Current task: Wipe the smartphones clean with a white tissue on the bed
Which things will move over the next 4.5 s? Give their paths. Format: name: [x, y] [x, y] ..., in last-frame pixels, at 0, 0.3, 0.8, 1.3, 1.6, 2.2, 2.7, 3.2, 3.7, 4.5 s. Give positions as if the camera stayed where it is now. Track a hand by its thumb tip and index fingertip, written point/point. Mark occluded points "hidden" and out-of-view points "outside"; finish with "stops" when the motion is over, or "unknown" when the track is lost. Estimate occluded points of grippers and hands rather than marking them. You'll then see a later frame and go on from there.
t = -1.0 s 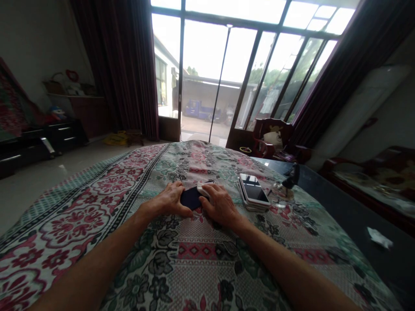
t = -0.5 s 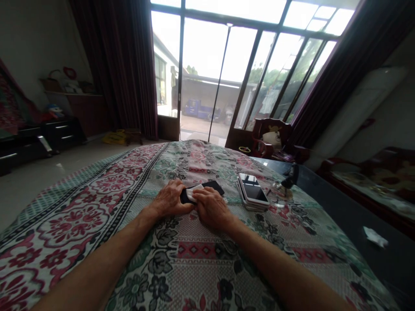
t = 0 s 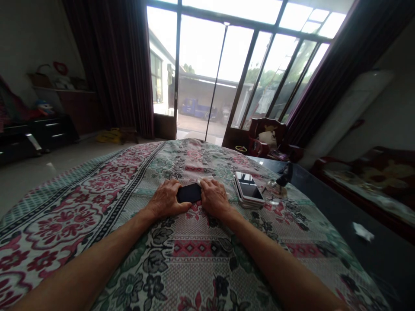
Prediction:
white tissue: [203, 181] [185, 191] [208, 183] [194, 185] [186, 188] [208, 180] [184, 188] [206, 179] [190, 187] [212, 177]
right hand: [203, 190]/[198, 183] [185, 204]/[178, 201] [211, 184]/[206, 181] [194, 199]/[187, 188] [189, 202]/[181, 198] [209, 186]/[204, 181] [188, 202]/[177, 197] [208, 185]/[204, 181] [193, 198]/[186, 191] [216, 184]/[211, 177]

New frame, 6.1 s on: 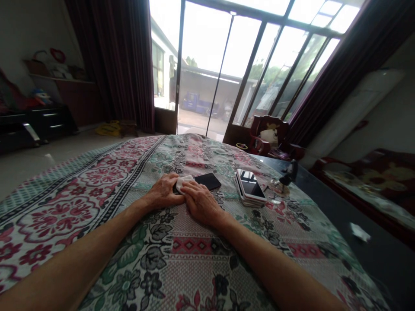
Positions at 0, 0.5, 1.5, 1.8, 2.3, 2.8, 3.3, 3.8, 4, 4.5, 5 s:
black smartphone: [198, 183] [197, 185] [196, 185] [197, 185] [198, 183] [197, 185] [197, 185] [197, 186] [199, 189] [203, 194] [204, 194]
white tissue: [184, 182] [209, 174] [208, 175] [210, 174] [186, 181] [203, 177] [193, 181] [208, 173] [209, 175] [206, 179] [198, 189]
left hand: [185, 196]/[183, 187] [186, 198]/[184, 184] [187, 198]/[184, 184] [187, 198]/[184, 184] [185, 197]/[183, 186] [187, 198]/[184, 185] [185, 198]/[183, 186] [188, 199]/[185, 186] [195, 206]/[183, 192] [194, 207]/[194, 193] [196, 210]/[196, 199]
right hand: [184, 195]/[177, 191] [211, 180]/[205, 176] [207, 182]/[201, 177] [210, 182]/[204, 176] [187, 195]/[178, 189] [203, 185]/[194, 180] [194, 194]/[184, 188] [209, 183]/[200, 177] [209, 183]/[205, 180] [208, 182]/[202, 181] [203, 195]/[198, 197]

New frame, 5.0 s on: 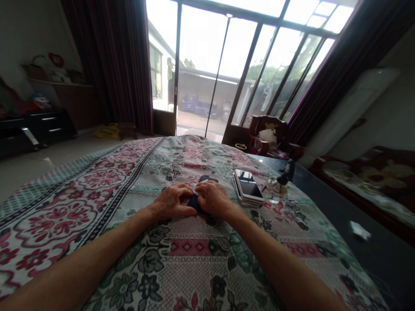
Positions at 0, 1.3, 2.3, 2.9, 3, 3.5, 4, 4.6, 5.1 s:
black smartphone: [202, 195] [198, 190] stops
white tissue: [196, 190] [200, 178] [198, 201] [202, 173] [201, 173] [198, 200] [195, 177] [196, 175] [189, 188]
left hand: [194, 211]/[194, 200] [193, 204]/[195, 185] [191, 204]/[193, 178] [192, 202]/[194, 178] [193, 203]/[193, 179] [193, 204]/[194, 181] [193, 203]/[195, 182] [188, 201]/[193, 190] [190, 204]/[187, 196]
right hand: [201, 196]/[196, 198] [201, 182]/[195, 177] [204, 210]/[192, 203] [206, 177]/[198, 173] [206, 179]/[197, 175] [204, 213]/[190, 204] [199, 180]/[190, 180] [199, 177]/[192, 176] [197, 194]/[195, 200]

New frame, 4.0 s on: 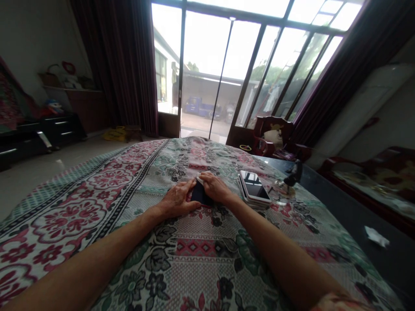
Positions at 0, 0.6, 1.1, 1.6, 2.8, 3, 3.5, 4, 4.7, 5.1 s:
white tissue: [200, 178] [201, 176] [194, 188] hidden [217, 192] [217, 198] [196, 197] [184, 194] [204, 191] [193, 189]
left hand: [198, 204]/[200, 183] [194, 201]/[198, 191] [195, 204]/[192, 197] [195, 203]/[197, 191] [190, 198]/[188, 182] [189, 204]/[188, 186] [186, 205]/[188, 187] stops
right hand: [204, 181]/[195, 180] [204, 178]/[197, 177] [202, 194]/[200, 201] unknown

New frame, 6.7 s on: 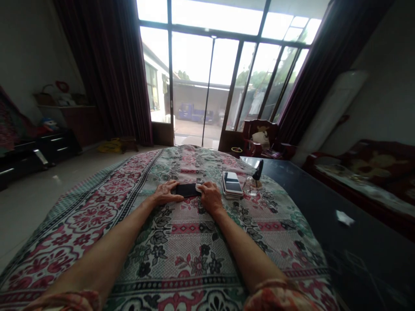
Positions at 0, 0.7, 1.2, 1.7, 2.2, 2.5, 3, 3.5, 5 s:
white tissue: [198, 188] [199, 186] [186, 191] [208, 184] [195, 183] [181, 190] [202, 183] [181, 190] [184, 188]
right hand: [203, 190]/[197, 187] [201, 189]/[196, 187] [187, 198]/[184, 195] [209, 189]/[206, 185] [200, 188]/[193, 178] [182, 199]/[177, 195] [203, 187]/[198, 185] [182, 199]/[176, 192] [180, 199]/[175, 195]

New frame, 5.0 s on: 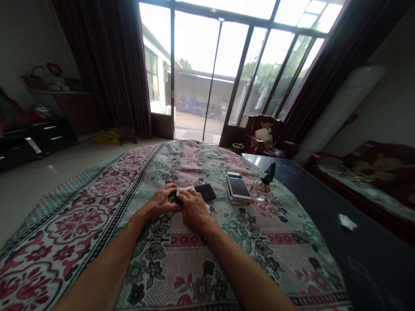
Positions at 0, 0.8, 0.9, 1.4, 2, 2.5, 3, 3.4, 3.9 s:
white tissue: [185, 191] [206, 187] [201, 189] [192, 193] [204, 188] [185, 191] [207, 187] [194, 193] [207, 187]
right hand: [181, 204]/[175, 198] [206, 192]/[201, 191] [199, 196]/[194, 194] [189, 203]/[184, 201] [196, 199]/[194, 191] [180, 202]/[176, 199] [199, 194]/[198, 192] [187, 202]/[185, 202] [198, 196]/[196, 193]

